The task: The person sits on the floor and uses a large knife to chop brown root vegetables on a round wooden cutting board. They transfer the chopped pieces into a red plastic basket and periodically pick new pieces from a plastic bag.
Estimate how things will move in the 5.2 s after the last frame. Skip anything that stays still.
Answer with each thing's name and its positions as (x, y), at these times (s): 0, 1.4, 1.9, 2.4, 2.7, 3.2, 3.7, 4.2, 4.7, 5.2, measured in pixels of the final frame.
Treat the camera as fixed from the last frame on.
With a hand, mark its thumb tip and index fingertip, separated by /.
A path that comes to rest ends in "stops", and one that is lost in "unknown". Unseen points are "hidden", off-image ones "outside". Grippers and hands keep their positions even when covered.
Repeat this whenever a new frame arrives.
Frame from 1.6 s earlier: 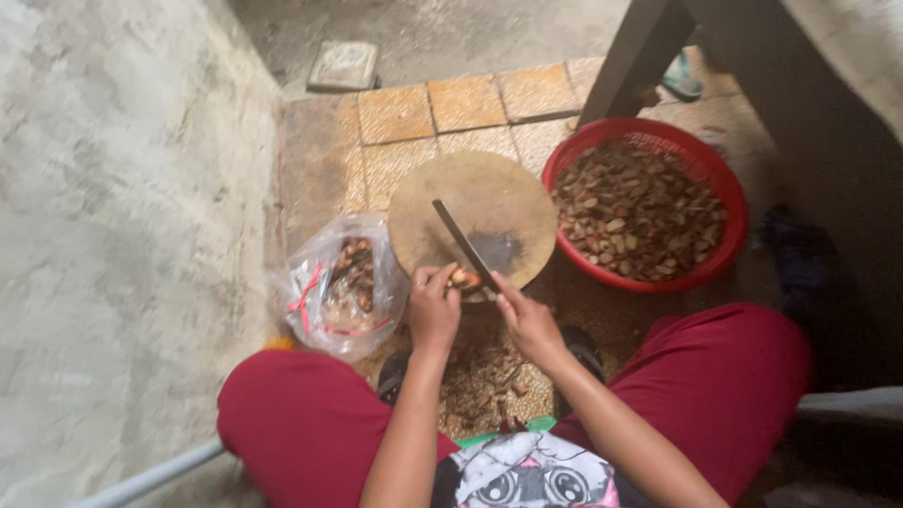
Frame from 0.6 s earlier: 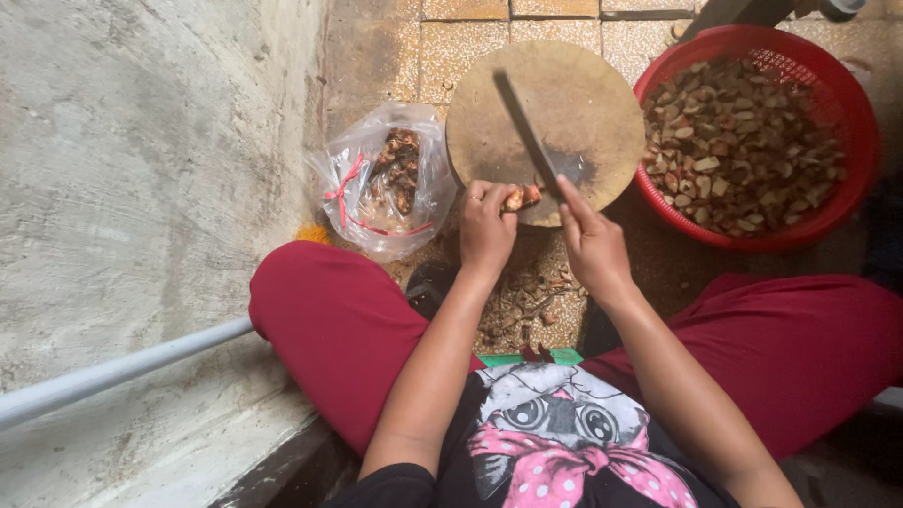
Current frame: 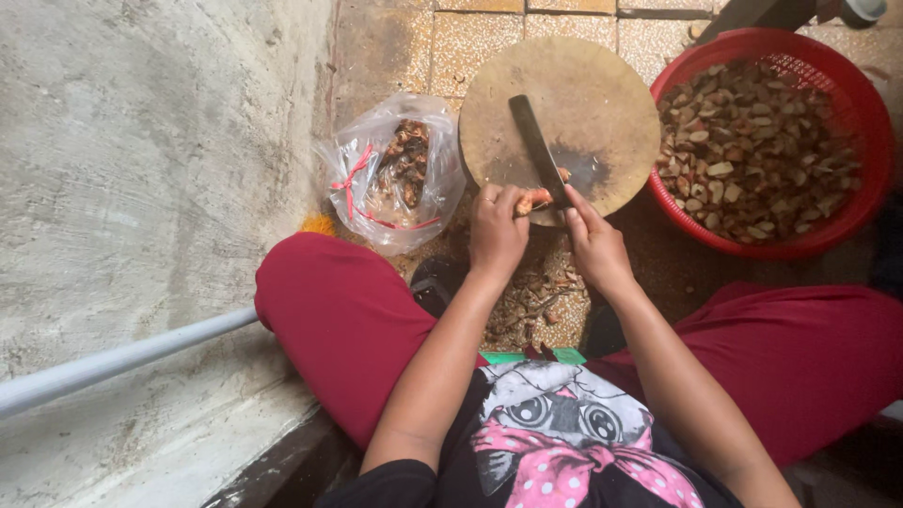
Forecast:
large knife with dark wooden handle: (543, 164) (552, 153) (539, 162) (533, 159) (543, 157) (532, 156) (543, 170) (562, 137) (546, 168) (533, 164)
reddish-brown root piece: (532, 199) (548, 201) (543, 199) (548, 198) (540, 192) (537, 185) (544, 187) (551, 189) (525, 195) (535, 197)
left hand: (521, 211)/(519, 199) (543, 206)/(545, 193) (543, 210)/(544, 195) (552, 208)/(547, 192) (543, 192)/(534, 184) (538, 194)/(531, 180) (536, 191)/(535, 180) (543, 197)/(537, 184) (515, 191)/(512, 184) (532, 207)/(529, 197)
right hand: (571, 211)/(571, 183) (587, 207)/(589, 175) (572, 217)/(571, 187) (564, 219)/(563, 188) (573, 211)/(575, 182) (557, 222)/(560, 191) (576, 218)/(569, 194) (579, 215)/(584, 181) (567, 221)/(568, 193) (563, 220)/(565, 186)

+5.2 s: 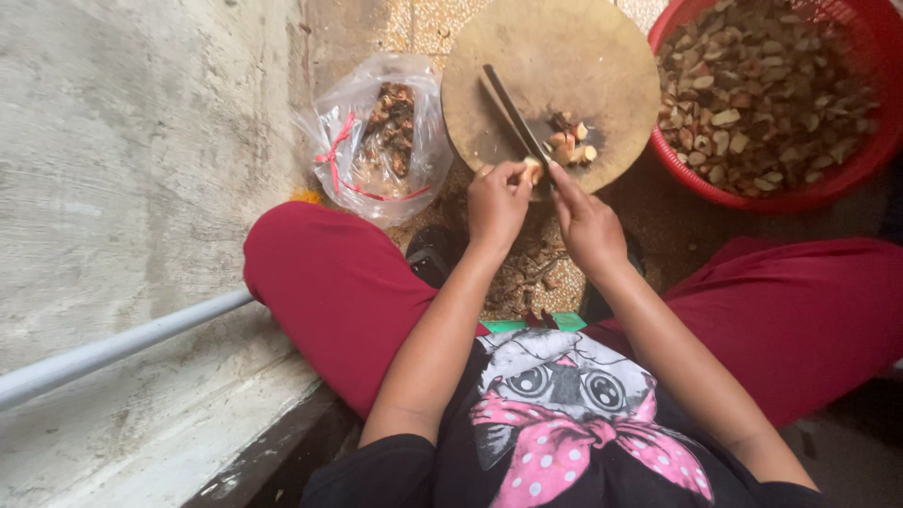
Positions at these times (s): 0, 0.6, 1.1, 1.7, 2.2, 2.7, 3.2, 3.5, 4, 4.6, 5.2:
large knife with dark wooden handle: (526, 134) (575, 94) (542, 142) (549, 118) (522, 120) (503, 142) (519, 139) (530, 135) (540, 98) (511, 114) (728, 65)
reddish-brown root piece: (531, 169) (532, 175) (534, 182) (529, 178) (522, 178) (514, 179) (522, 180) (526, 180) (532, 161) hidden hidden
left hand: (528, 180)/(524, 169) (524, 179)/(521, 174) (527, 183)/(526, 177) (527, 186)/(518, 175) (515, 184)/(512, 181) (517, 185)/(511, 170) (523, 187)/(528, 166) (527, 191)/(521, 156) (515, 185)/(511, 170) (506, 178)/(480, 144) (585, 207)/(523, 154)
right hand: (560, 192)/(561, 157) (573, 190)/(578, 152) (572, 190)/(568, 162) (573, 198)/(578, 160) (555, 203)/(556, 167) (538, 196)/(534, 164) (546, 202)/(546, 170) (556, 194)/(558, 162) (563, 192)/(566, 154) (543, 205)/(541, 171) (755, 157)/(749, 109)

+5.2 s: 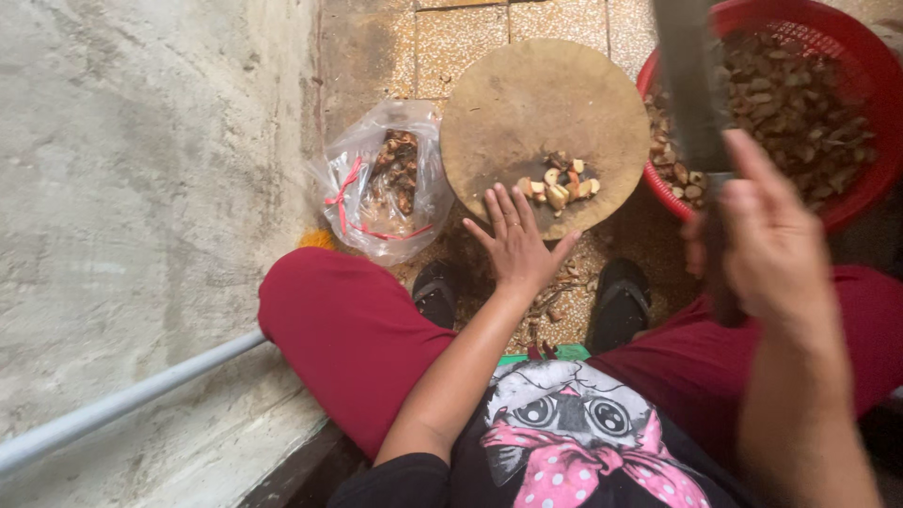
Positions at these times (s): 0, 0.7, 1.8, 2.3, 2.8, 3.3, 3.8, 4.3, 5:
large knife with dark wooden handle: (697, 106) (817, 101) (821, 162) (800, 120) (761, 67) (715, 69) (567, 134) (529, 141) (528, 107)
left hand: (575, 235)/(512, 186) (610, 151)/(601, 140) (546, 315)/(544, 314) (578, 273)/(577, 266) (565, 264)/(561, 262) (572, 260)/(575, 282) (561, 295)/(564, 280) (539, 289)/(539, 287) (542, 201)/(513, 220)
right hand: (729, 193)/(722, 146) (834, 204)/(841, 161) (846, 249)/(801, 253) (800, 228)/(805, 207) (756, 185)/(793, 111) (714, 168)/(745, 101) (600, 203)/(611, 158) (560, 194)/(570, 153) (564, 168)/(571, 133)

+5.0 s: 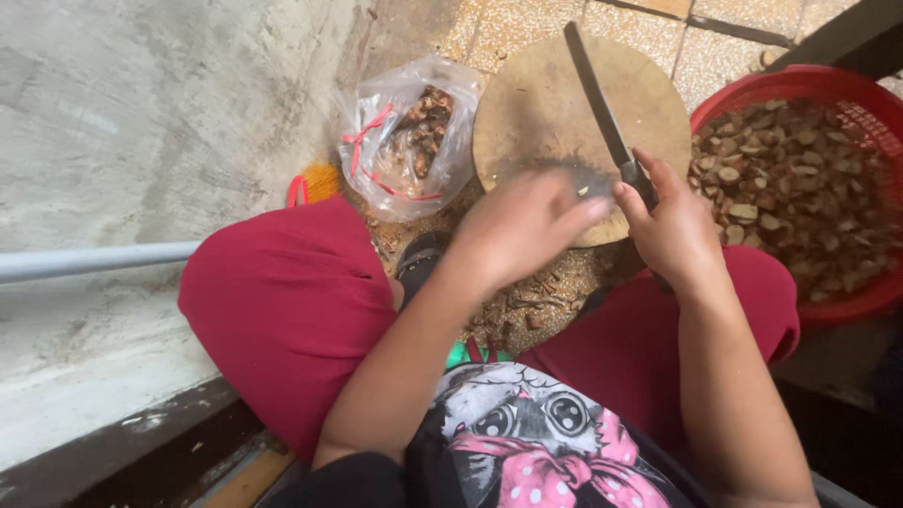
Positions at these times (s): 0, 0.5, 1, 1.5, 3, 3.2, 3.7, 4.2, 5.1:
large knife with dark wooden handle: (607, 124) (609, 150) (644, 156) (617, 182) (597, 153) (605, 152) (557, 157) (554, 165) (554, 165)
knobby branched reddish root: hidden hidden hidden hidden (417, 82) (428, 41) (514, 197) (511, 230) (478, 196)
clear plastic bag of roots with red tie: (412, 138) (412, 138) (412, 138) (412, 138) (429, 114) (412, 114) stops
left hand: (593, 219)/(555, 228) outside (440, 162)/(442, 140) (427, 198)/(438, 176) (410, 87)/(413, 73) (406, 48)/(418, 24) (507, 205)/(521, 184) (502, 224)/(518, 210) (458, 182)/(479, 181)
right hand: (622, 194)/(639, 162) (631, 218)/(646, 184) (665, 238)/(688, 221) (638, 259)/(661, 240) (581, 217)/(616, 185) (591, 218)/(616, 186) (562, 224)/(571, 198) (513, 253)/(519, 209) (491, 267)/(504, 263)

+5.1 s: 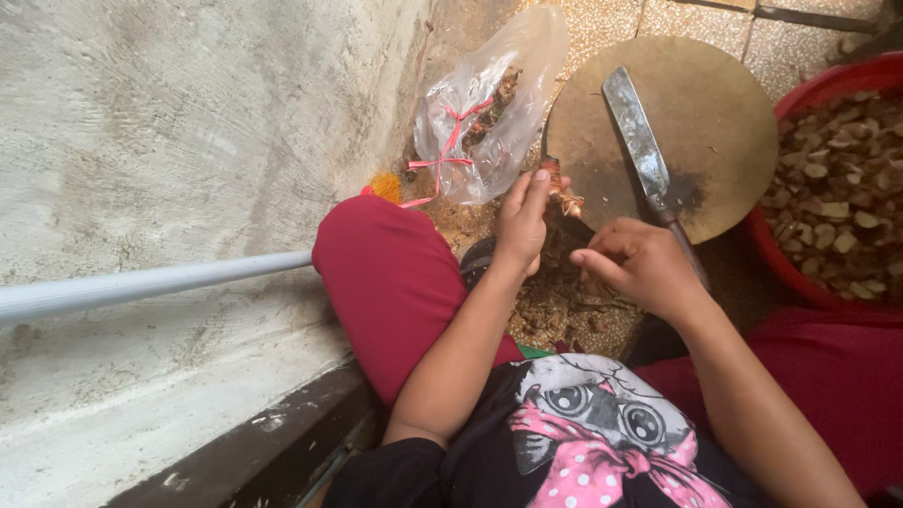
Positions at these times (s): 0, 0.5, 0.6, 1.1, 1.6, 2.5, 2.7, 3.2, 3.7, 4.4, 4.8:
large knife with dark wooden handle: (643, 155) (643, 155) (643, 155) (643, 155) (643, 155) (618, 126) (611, 154) (612, 148) (607, 156) (645, 144) (645, 144)
knobby branched reddish root: (559, 188) (572, 194) (577, 193) (606, 220) (615, 209) (592, 192) (596, 190) (602, 189) (592, 185) (614, 191) (589, 171)
left hand: (540, 174)/(558, 172) (571, 189)/(583, 187) (575, 191)/(584, 186) (596, 201)/(607, 193) (629, 212)/(621, 185) (586, 202)/(575, 195) (590, 209)/(580, 202) (596, 205)/(588, 194) (584, 198)/(577, 192) (599, 218)/(593, 207) (573, 197)/(562, 190)
right hand: (579, 260)/(591, 256) (585, 225)/(592, 211) (593, 222)/(597, 213) (620, 231)/(618, 231) (638, 218)/(638, 222) (624, 230)/(633, 232) (616, 248)/(636, 248) (621, 249)/(643, 234) (607, 247)/(623, 240) (640, 212)/(653, 196) (647, 217)/(649, 211)

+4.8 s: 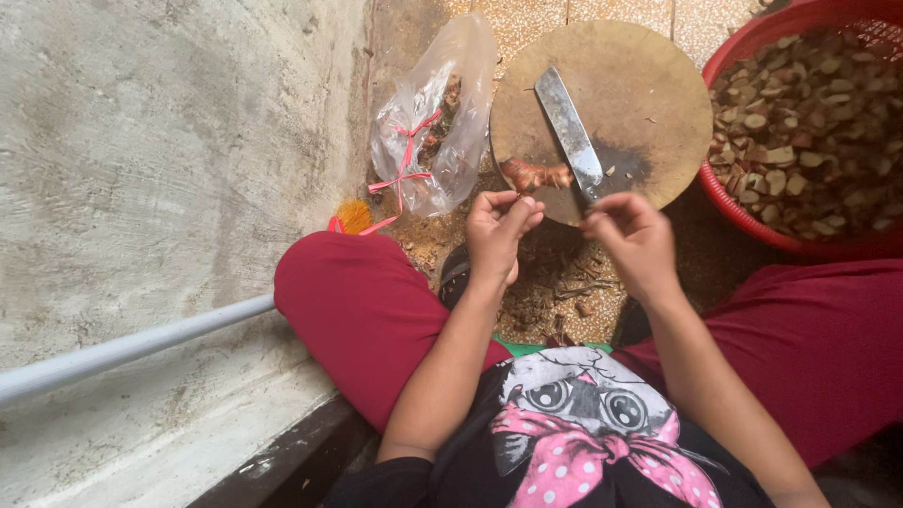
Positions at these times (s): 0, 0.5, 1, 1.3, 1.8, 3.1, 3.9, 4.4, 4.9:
large knife with dark wooden handle: (577, 147) (577, 147) (577, 147) (577, 147) (576, 152) (588, 135) (559, 189) (599, 128) (580, 163)
knobby branched reddish root: (536, 175) (556, 203) (575, 214) (573, 215) (513, 203) (507, 189) (496, 169) (552, 194) (559, 192)
left hand: (526, 202)/(515, 196) (572, 230)/(553, 186) (559, 228)/(560, 199) (544, 231)/(560, 196) (518, 224)/(506, 212) (515, 207)/(503, 192) (494, 190)/(478, 169) (549, 217)/(542, 205) (556, 220)/(544, 204)
right hand: (597, 209)/(599, 203) (582, 206)/(580, 212) (593, 203)/(589, 200) (589, 210)/(586, 211) (588, 241)/(607, 196) (597, 219)/(616, 181) (582, 255)/(608, 233) (622, 227)/(624, 226) (622, 221)/(594, 253)

